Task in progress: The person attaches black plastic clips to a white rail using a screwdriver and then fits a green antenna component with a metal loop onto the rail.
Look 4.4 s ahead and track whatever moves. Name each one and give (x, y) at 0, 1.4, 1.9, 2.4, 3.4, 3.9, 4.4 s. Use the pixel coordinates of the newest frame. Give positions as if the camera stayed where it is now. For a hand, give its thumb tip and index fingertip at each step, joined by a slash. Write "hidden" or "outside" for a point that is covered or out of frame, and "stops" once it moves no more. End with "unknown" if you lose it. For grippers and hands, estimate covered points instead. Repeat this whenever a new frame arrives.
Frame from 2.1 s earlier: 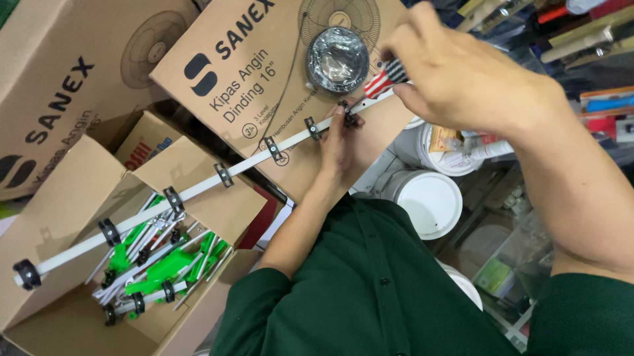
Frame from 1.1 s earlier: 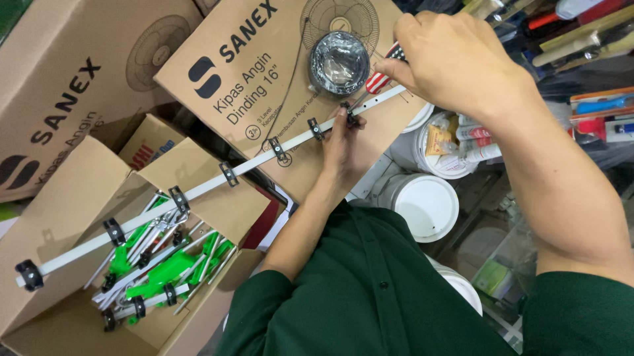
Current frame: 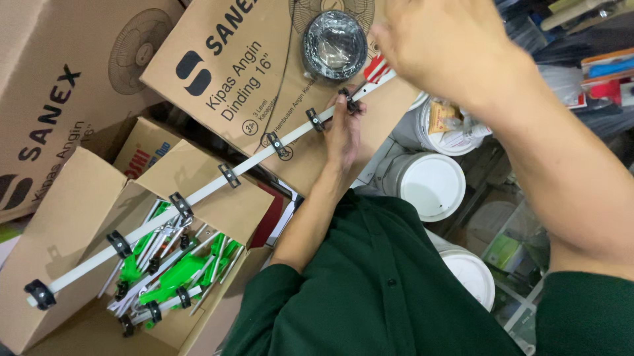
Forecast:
right hand: (372, 40)/(397, 14) (393, 67)/(379, 32) (383, 65)/(375, 28) (385, 57)/(385, 26) (379, 70)/(379, 28) (378, 44)/(402, 16) (382, 72)/(393, 32)

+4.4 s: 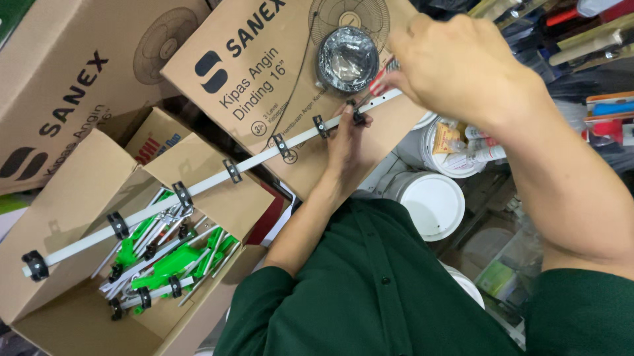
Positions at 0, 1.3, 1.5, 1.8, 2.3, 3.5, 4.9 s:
right hand: (387, 80)/(401, 44) (386, 69)/(398, 26) (393, 84)/(382, 51) (382, 66)/(405, 35) (387, 77)/(419, 52) (387, 74)/(403, 28) (389, 77)/(400, 36)

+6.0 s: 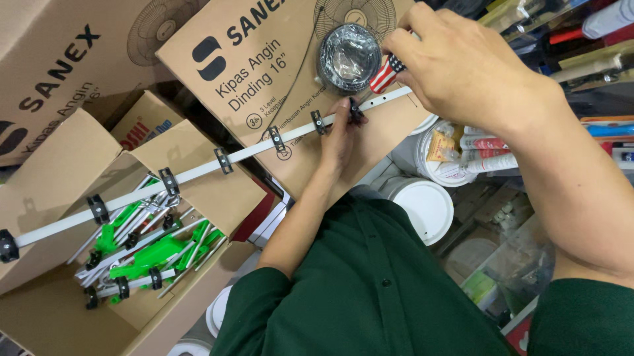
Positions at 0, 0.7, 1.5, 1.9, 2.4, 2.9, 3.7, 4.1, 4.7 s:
right hand: (403, 77)/(394, 48) (395, 53)/(429, 34) (405, 77)/(399, 53) (412, 76)/(401, 55) (398, 67)/(425, 48) (402, 74)/(390, 45) (391, 67)/(403, 24) (399, 73)/(392, 43) (400, 73)/(403, 38)

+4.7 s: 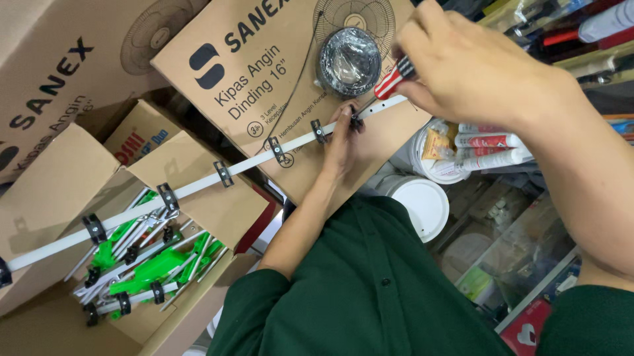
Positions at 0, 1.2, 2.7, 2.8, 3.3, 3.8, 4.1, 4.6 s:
screwdriver with stars-and-stripes handle: (391, 82) (379, 86) (379, 82) (384, 81) (372, 88) (381, 87) (385, 88) (376, 86)
right hand: (406, 83)/(410, 48) (412, 78)/(393, 60) (380, 45)/(403, 43) (387, 41)/(407, 40) (394, 72)/(395, 61) (402, 57)/(411, 57) (409, 64)/(409, 55) (393, 74)/(395, 57)

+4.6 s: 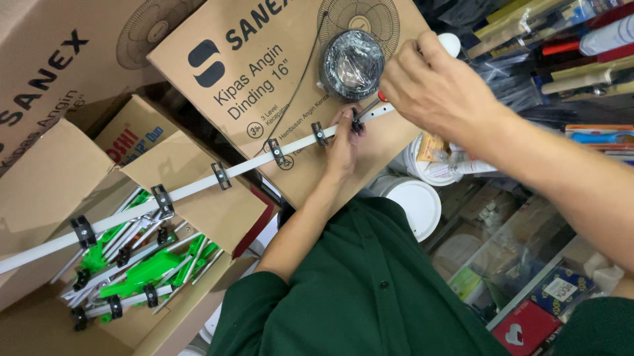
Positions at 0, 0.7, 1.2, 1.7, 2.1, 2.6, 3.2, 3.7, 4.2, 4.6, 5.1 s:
screwdriver with stars-and-stripes handle: (384, 95) (385, 99) (374, 108) (375, 107) (381, 111) (375, 115) (396, 99) (407, 101) (410, 96) (414, 92) (431, 91)
left hand: (347, 113)/(358, 109) (347, 111)/(357, 108) (345, 112)/(357, 107) (343, 113)/(354, 107) (345, 113)/(355, 108) (343, 113)/(355, 108) (338, 117)/(357, 111) (340, 129)/(350, 114) (352, 137)/(355, 118) (353, 138)/(356, 119) (351, 132)/(357, 113)
right hand: (402, 84)/(405, 67) (407, 72)/(416, 70) (407, 95)/(406, 84) (406, 88)/(411, 85) (410, 107)/(401, 94) (404, 120)/(412, 106) (413, 109)/(403, 85) (411, 121)/(406, 81) (408, 115)/(411, 78) (412, 112)/(416, 72) (435, 98)/(459, 68)

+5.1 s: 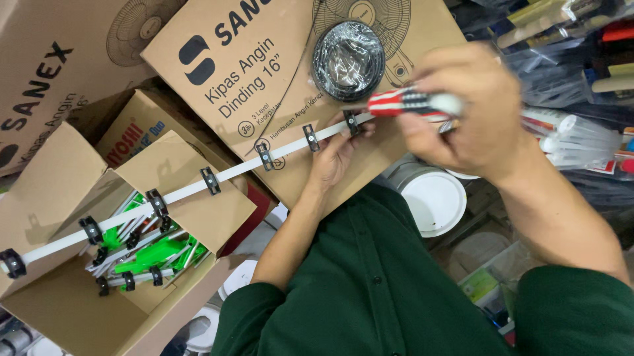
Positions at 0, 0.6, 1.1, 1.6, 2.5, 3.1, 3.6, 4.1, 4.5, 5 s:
long white rail with black clips: (250, 164) (252, 164) (254, 165) (256, 165) (254, 165) (254, 166) (251, 165) (248, 167) (246, 167) (237, 169)
screwdriver with stars-and-stripes handle: (398, 102) hidden hidden hidden (413, 120) (406, 109) (388, 116) (374, 123) (376, 131) (460, 99)
left hand: (346, 129)/(355, 108) (335, 121)/(348, 104) (341, 122)/(358, 106) (343, 123)/(360, 107) (344, 126)/(362, 108) (345, 127)/(362, 110) (345, 125)/(362, 112) (343, 125)/(362, 112) (343, 125)/(362, 112) (342, 131)/(359, 119)
right hand: (406, 108)/(425, 78) (346, 132)/(358, 103) (351, 133)/(359, 111) (352, 134)/(359, 110) (486, 106)/(466, 104) (448, 92)/(433, 84) (413, 120)/(391, 92) (393, 126)/(392, 101) (385, 138)/(391, 108) (487, 133)/(499, 113)

